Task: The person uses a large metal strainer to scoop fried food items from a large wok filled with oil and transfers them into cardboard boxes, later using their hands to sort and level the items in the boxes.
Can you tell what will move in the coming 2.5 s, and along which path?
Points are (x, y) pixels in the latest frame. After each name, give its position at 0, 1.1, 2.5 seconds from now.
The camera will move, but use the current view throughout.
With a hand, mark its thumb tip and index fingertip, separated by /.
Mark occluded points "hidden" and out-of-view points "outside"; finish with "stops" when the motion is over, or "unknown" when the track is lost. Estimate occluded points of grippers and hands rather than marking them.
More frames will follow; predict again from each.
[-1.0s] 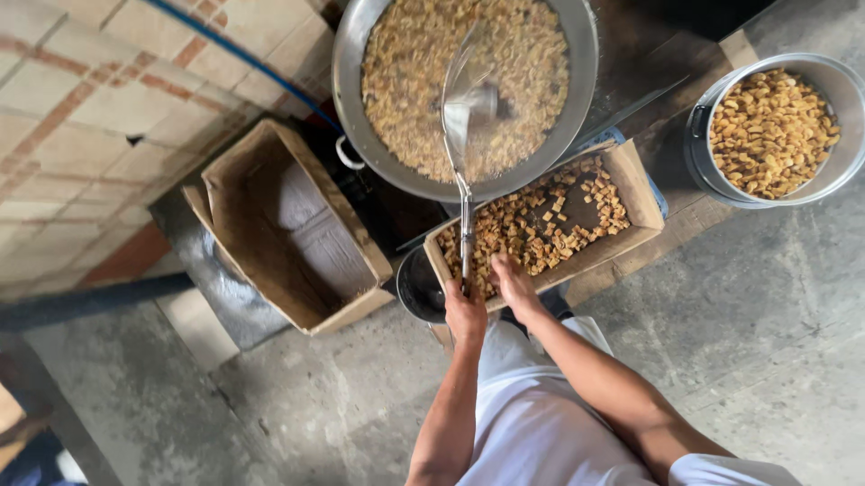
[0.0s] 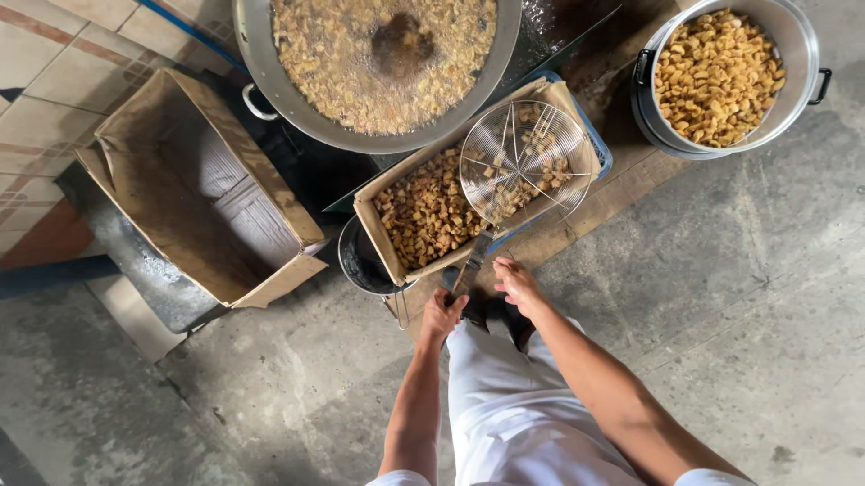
large metal wire strainer: (511, 186) (484, 222) (479, 351)
left hand: (466, 295)/(455, 300) (481, 261)/(459, 243) (371, 485)/outside
right hand: (495, 263)/(497, 258) (485, 248)/(486, 236) (348, 440)/(339, 425)

